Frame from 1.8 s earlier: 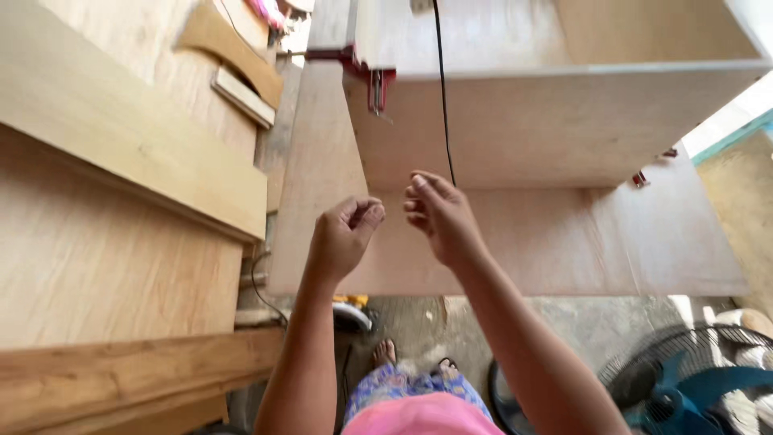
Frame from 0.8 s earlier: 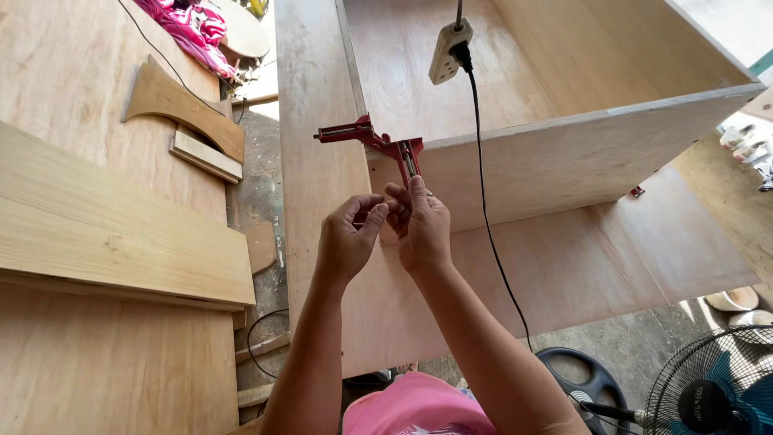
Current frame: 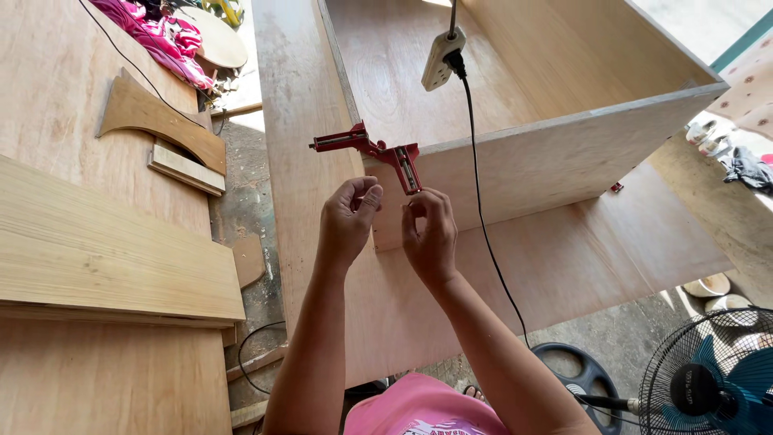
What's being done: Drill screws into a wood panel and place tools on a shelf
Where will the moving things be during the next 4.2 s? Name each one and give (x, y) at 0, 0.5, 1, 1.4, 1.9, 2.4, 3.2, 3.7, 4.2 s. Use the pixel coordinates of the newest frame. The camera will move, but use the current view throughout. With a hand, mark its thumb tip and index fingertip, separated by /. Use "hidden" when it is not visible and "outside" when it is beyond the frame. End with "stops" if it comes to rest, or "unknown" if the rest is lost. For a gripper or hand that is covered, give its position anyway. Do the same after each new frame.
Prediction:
red corner clamp: (377, 150) (383, 152) (382, 151) (380, 151) (378, 153) (377, 154) (373, 157) (377, 154) (363, 164)
left hand: (377, 186)/(377, 183) (358, 186)/(355, 182) (319, 148)/(305, 149) (307, 141)/(311, 145) (308, 136)/(317, 150) (311, 142)/(319, 148) (318, 142)/(318, 150) (310, 138)/(315, 134) (268, 165)/(275, 144)
right hand: (409, 204)/(414, 194) (407, 197)/(408, 188) (408, 208)/(412, 202) (399, 200)/(435, 173) (397, 194)/(415, 171) (402, 191)/(415, 169) (404, 193)/(418, 172) (411, 178)/(414, 164) (399, 215)/(409, 175)

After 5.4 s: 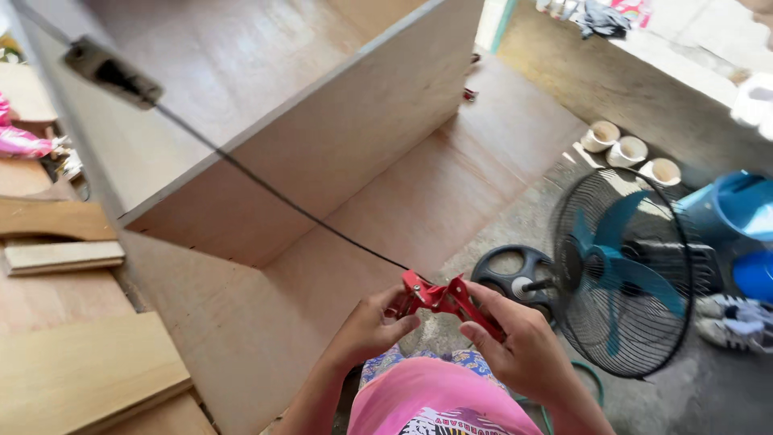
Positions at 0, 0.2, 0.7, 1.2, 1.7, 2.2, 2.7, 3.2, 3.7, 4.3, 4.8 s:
red corner clamp: (440, 298) (509, 313) (680, 278) (729, 247) (685, 263) outside outside (714, 45) (527, 84) (474, 102) (441, 94)
pair of red corner clamps: (470, 82) (470, 82) (470, 82) (470, 82) (470, 82) (470, 82) (470, 82) (470, 82) (470, 82) (443, 86) (439, 62)
left hand: (420, 320)/(420, 304) (483, 325)/(479, 318) (627, 276)/(630, 267) (697, 253)/(694, 235) (680, 290)/(665, 270) outside outside (740, 13)/(683, 41) (535, 69)/(535, 75) (481, 83)/(460, 92) (451, 70)/(440, 100)
right hand: (464, 328)/(463, 285) (551, 359)/(555, 302) (730, 314)/(742, 270) (746, 266)/(724, 245) (701, 272)/(672, 253) outside outside (738, 59)/(726, 32) (563, 47)/(546, 45) (457, 75)/(421, 80) (445, 52)/(429, 55)

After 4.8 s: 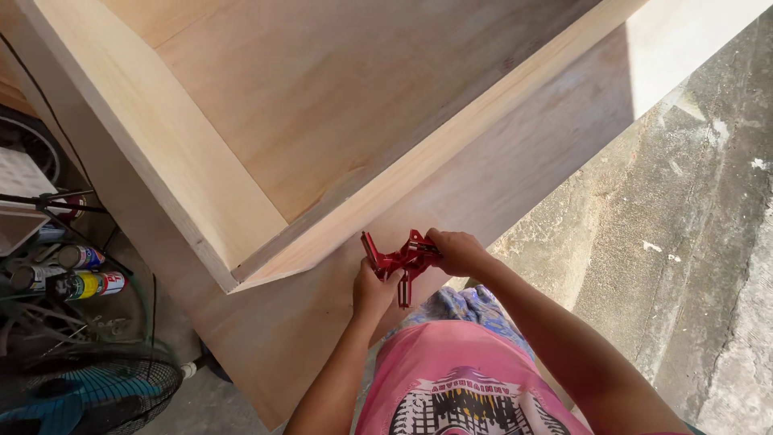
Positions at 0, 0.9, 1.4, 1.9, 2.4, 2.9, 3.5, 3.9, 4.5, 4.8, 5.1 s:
red corner clamp: (377, 259) (704, 128) outside outside outside outside outside outside outside outside outside
pair of red corner clamps: (414, 257) (755, 158) outside outside outside outside outside outside outside outside outside
left hand: (405, 272)/(377, 258) (734, 139)/(700, 130) outside outside outside outside outside outside outside outside outside
right hand: (432, 267)/(432, 246) outside outside outside outside outside outside outside outside outside outside

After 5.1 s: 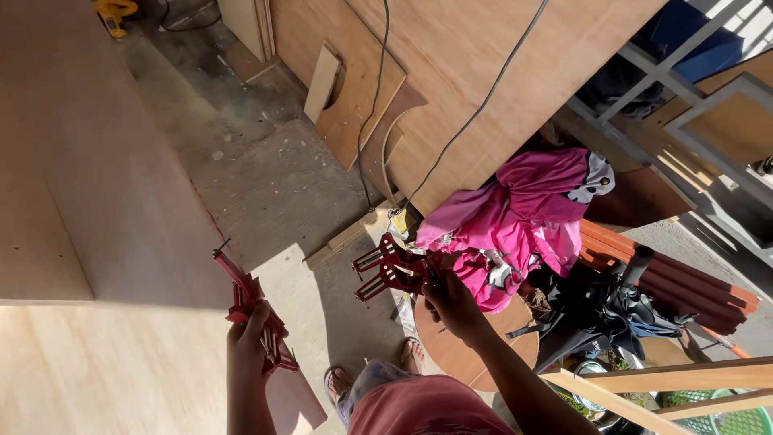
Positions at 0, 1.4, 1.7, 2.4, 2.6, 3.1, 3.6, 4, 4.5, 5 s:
red corner clamp: (242, 296) (383, 123) (435, 159) (594, 164) (588, 157) (584, 153) (543, 148) (517, 159) (541, 156) (543, 131)
pair of red corner clamps: (397, 268) (445, 119) (485, 166) (620, 185) (626, 168) (599, 115) (535, 128) (502, 139) (540, 128) (601, 173)
red corner clamp: (266, 326) (382, 138) (430, 168) (607, 169) (599, 163) (593, 164) (550, 162) (524, 173) (550, 171) (547, 149)
left hand: (265, 307)/(274, 321) (389, 143)/(389, 147) (436, 172)/(434, 176) (595, 175)/(586, 172) (589, 169)/(581, 166) (586, 165)/(574, 158) (555, 158)/(534, 160) (521, 173)/(504, 173) (536, 170)/(530, 173) (550, 149)/(543, 150)
right hand: (425, 289)/(431, 293) (453, 163)/(451, 172) (482, 200)/(483, 208) (596, 209)/(587, 217) (603, 197)/(593, 205) (587, 169)/(578, 172) (525, 186)/(521, 185) (465, 200)/(490, 183) (520, 180)/(515, 183) (576, 205)/(568, 208)

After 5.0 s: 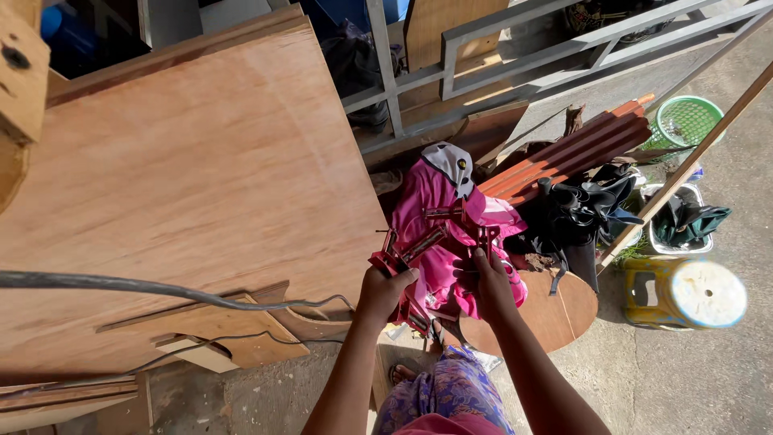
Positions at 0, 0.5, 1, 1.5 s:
red corner clamp: (389, 262) (400, 251) (406, 249) (428, 189)
pair of red corner clamps: (465, 230) (443, 182) (442, 197) hidden
red corner clamp: (411, 266) (419, 253) (423, 249) (447, 186)
left hand: (416, 273)/(409, 269) (426, 262)/(418, 262) (429, 257)/(422, 258) (439, 198)/(428, 203)
right hand: (477, 249)/(475, 255) (455, 201)/(455, 203) (459, 226)/(462, 230) (443, 206)/(452, 191)

